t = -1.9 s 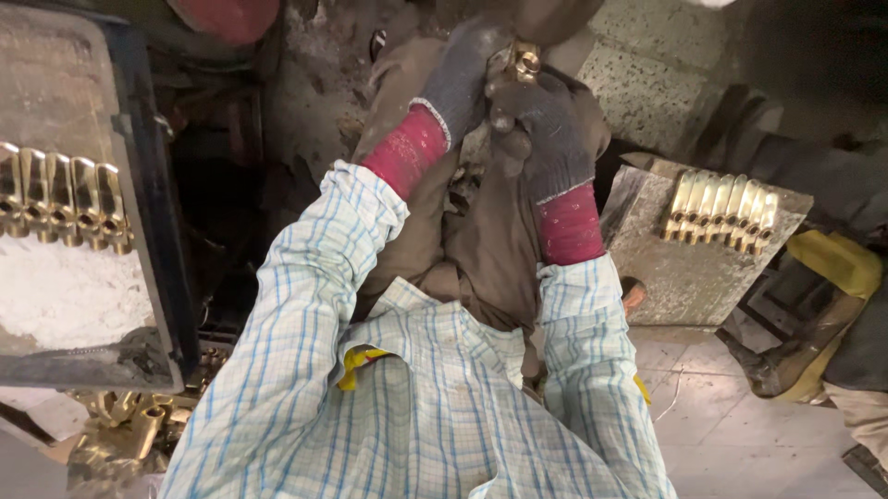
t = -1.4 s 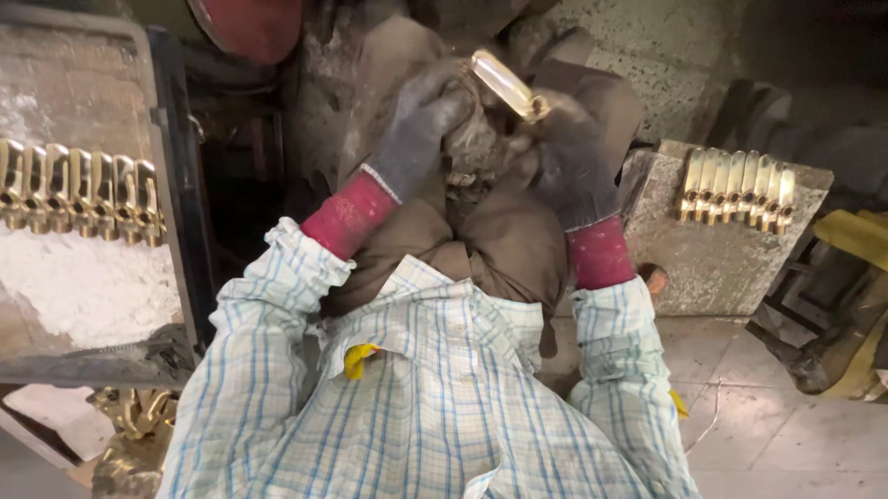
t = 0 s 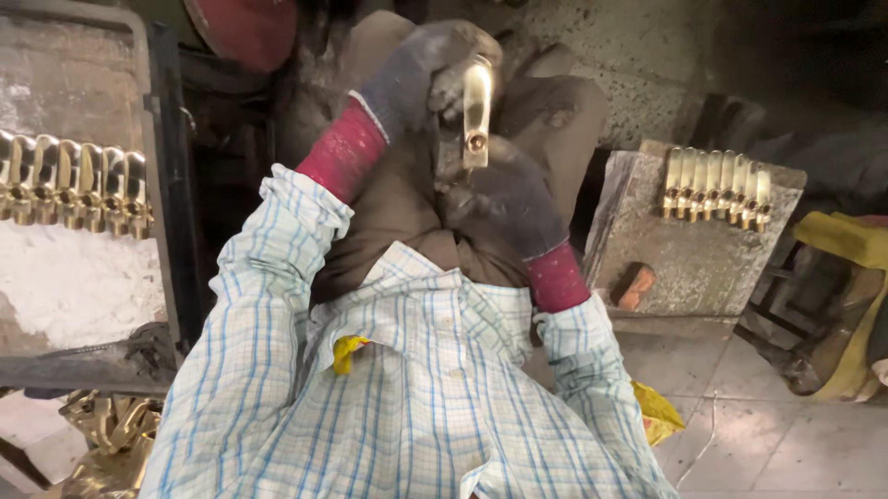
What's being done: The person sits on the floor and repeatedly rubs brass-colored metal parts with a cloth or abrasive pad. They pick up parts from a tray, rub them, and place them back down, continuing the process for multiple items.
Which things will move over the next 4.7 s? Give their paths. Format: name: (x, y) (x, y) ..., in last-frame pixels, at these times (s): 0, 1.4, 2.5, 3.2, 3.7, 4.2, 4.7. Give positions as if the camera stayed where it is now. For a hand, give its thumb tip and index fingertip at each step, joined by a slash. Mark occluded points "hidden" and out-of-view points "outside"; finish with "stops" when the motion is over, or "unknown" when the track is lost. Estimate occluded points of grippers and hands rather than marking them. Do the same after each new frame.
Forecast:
brass tap body: (477, 114) (152, 31) hidden hidden (162, 206) stops
orange-brown polishing compound bar: (635, 287) (635, 287) (635, 287) (700, 256) (563, 63) (549, 35) (674, 245)
left hand: (457, 31)/(484, 53) (186, 80)/(170, 60) (192, 17)/outside (479, 69)/(489, 49) (458, 83)/(453, 57) (436, 78)/(440, 55) (417, 16)/(424, 26)
right hand: (462, 180)/(452, 162) (450, 186)/(450, 158) (627, 147)/(626, 141) (702, 245)/(711, 252) (580, 59)/(578, 20) (555, 31)/(561, 18) (669, 232)/(695, 235)

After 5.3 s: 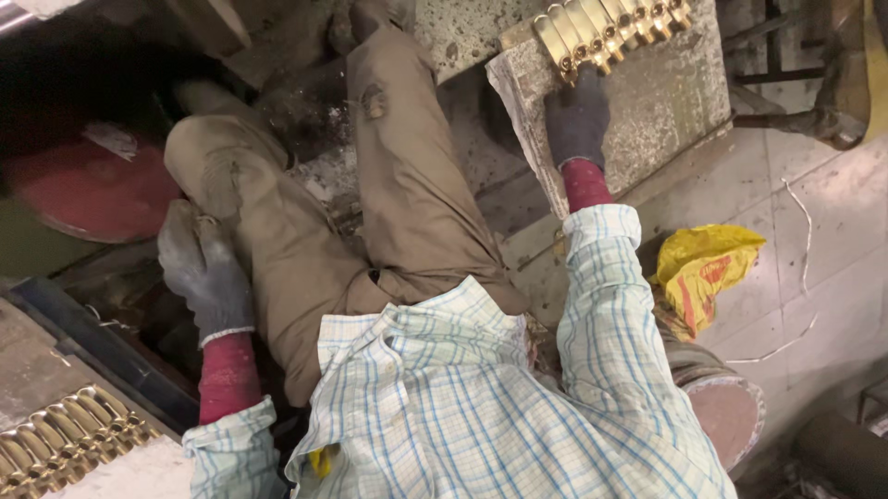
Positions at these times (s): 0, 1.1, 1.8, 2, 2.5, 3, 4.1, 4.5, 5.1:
brass tap body: (555, 49) (346, 129) (246, 120) (248, 113) (267, 115) (250, 120) (287, 99) (277, 93) (296, 89)
left hand: (209, 220)/(193, 206) (175, 204)/(220, 176) (149, 125)/(172, 121) (151, 125)/(179, 127) (184, 147)/(181, 144) (158, 147)/(164, 145) (226, 164)/(222, 150) (216, 134)/(223, 130) (213, 133)/(232, 137)
right hand: (551, 93)/(574, 73) (380, 179)/(369, 141) (227, 179)/(222, 169) (229, 165)/(223, 157) (270, 138)/(256, 125) (288, 155)/(255, 120) (282, 104)/(274, 102) (241, 69)/(240, 80) (296, 103)/(280, 64)

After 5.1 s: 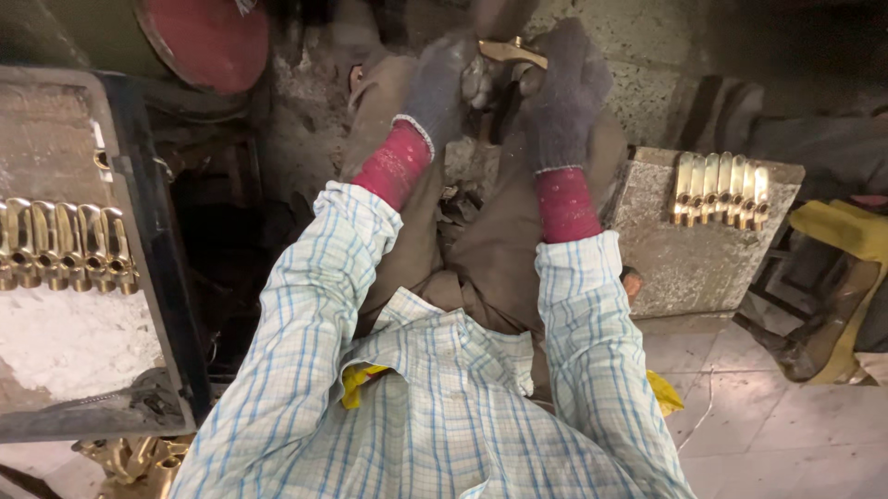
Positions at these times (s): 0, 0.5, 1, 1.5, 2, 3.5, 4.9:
brass tap body: (512, 53) (519, 97) (535, 128) (511, 54) (482, 45) (491, 62) (476, 48)
left hand: (466, 40)/(476, 56) (471, 55)/(491, 60) (485, 97)/(510, 77) (476, 15)/(492, 43) (449, 20)/(461, 37) (457, 30)/(467, 51) (443, 24)/(462, 47)
right hand: (538, 68)/(562, 31) (540, 127)/(556, 94) (552, 165)/(570, 132) (511, 79)/(512, 60) (471, 68)/(465, 77) (508, 97)/(520, 69) (493, 64)/(494, 59)

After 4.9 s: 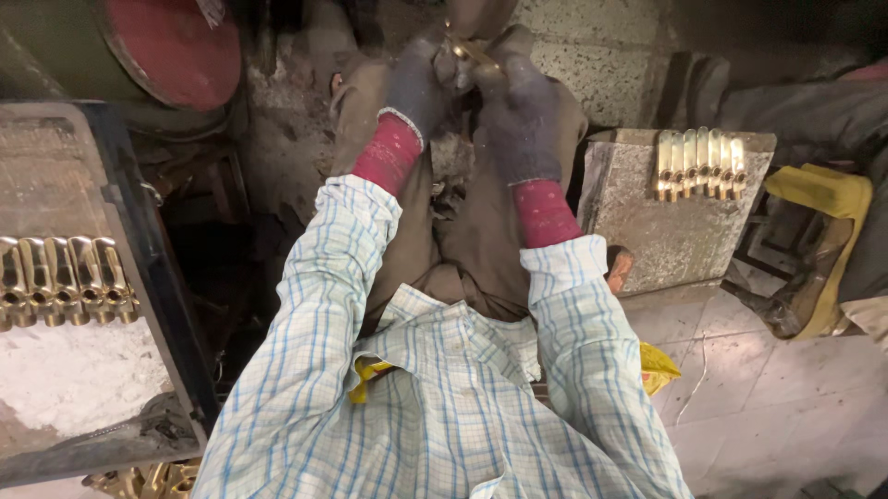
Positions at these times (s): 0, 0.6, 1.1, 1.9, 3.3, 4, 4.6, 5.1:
brass tap body: (472, 54) (482, 58) (458, 46) (499, 87) (489, 53) (493, 50) (473, 47) (516, 131)
left hand: (436, 33)/(456, 54) (467, 68)/(463, 53) (448, 68)/(442, 58) (432, 68)/(454, 59) (448, 36)/(456, 21) (451, 32)/(460, 43) (440, 26)/(450, 46) (450, 138)/(454, 115)
right hand: (491, 69)/(490, 64) (490, 80)/(488, 64) (486, 56)/(475, 54) (539, 104)/(534, 98) (516, 75)/(518, 48) (513, 67)/(518, 44) (504, 78)/(516, 41) (528, 130)/(520, 91)

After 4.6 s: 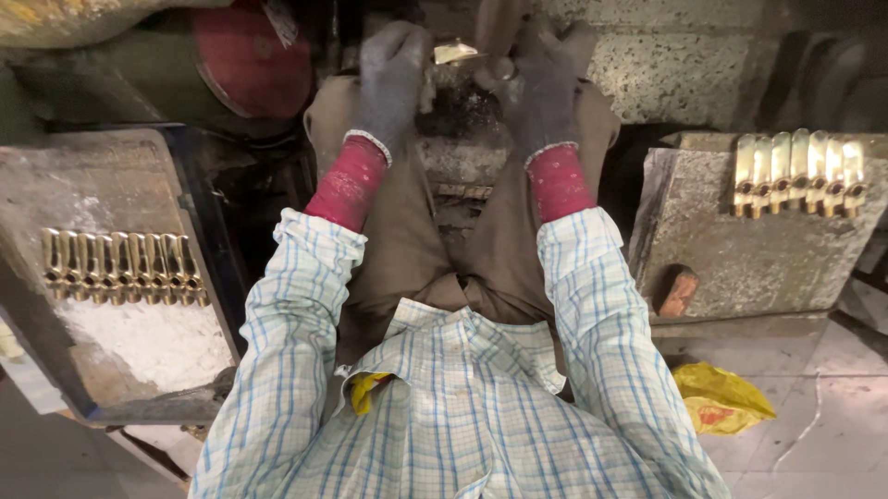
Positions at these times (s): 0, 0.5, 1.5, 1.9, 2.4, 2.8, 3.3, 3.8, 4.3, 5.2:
brass tap body: (461, 54) (503, 133) (476, 68) (479, 71) (478, 99) (470, 67) (472, 84) (451, 84) (452, 86) (463, 69)
left hand: (420, 38)/(433, 56) (439, 146)/(444, 123) (456, 41)/(475, 41) (454, 80)/(453, 56) (441, 63)/(473, 63) (446, 52)/(454, 64) (451, 62)/(457, 45) (439, 61)/(452, 67) (439, 63)/(454, 71) (441, 55)/(459, 54)
right hand: (502, 80)/(509, 42) (506, 132)/(505, 93) (446, 84)/(451, 78) (443, 65)/(449, 73) (479, 152)/(492, 97) (480, 114)/(494, 94) (451, 140)/(461, 115) (460, 137)/(457, 140) (491, 93)/(452, 92) (452, 122)/(450, 126)

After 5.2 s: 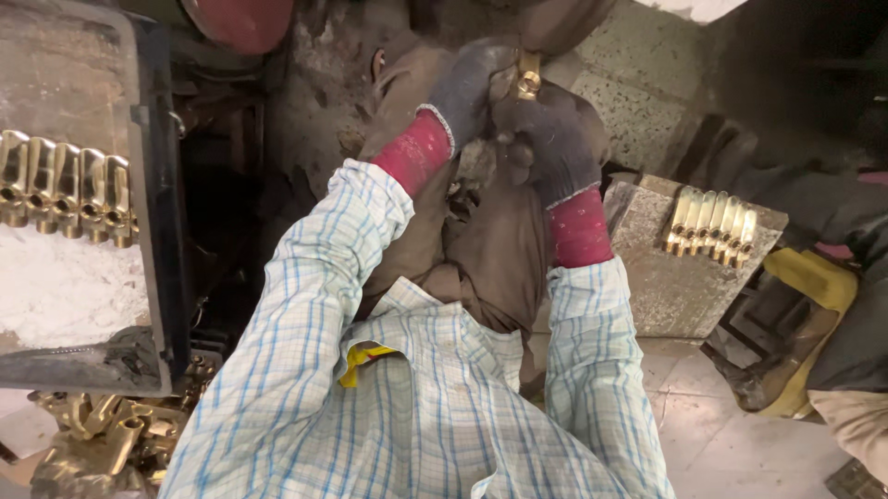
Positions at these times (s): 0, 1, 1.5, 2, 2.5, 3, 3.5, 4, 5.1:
brass tap body: (529, 75) (527, 88) (538, 81) (535, 56) (512, 125) (520, 156) (525, 147) (223, 53) hidden
left hand: (506, 52)/(524, 57) (495, 78)/(506, 65) (501, 45)/(515, 47) (491, 18)/(498, 29) (500, 75)/(518, 72) (527, 86)/(546, 104) (503, 113)/(515, 114) (258, 80)/(247, 76) (328, 4)/outside
right hand: (505, 124)/(502, 127) (522, 138)/(512, 129) (558, 100)/(561, 88) (584, 51)/(560, 53) (489, 207)/(493, 165) (480, 231)/(474, 217) (491, 208)/(484, 189) (470, 193)/(475, 170) (725, 260)/(737, 247)

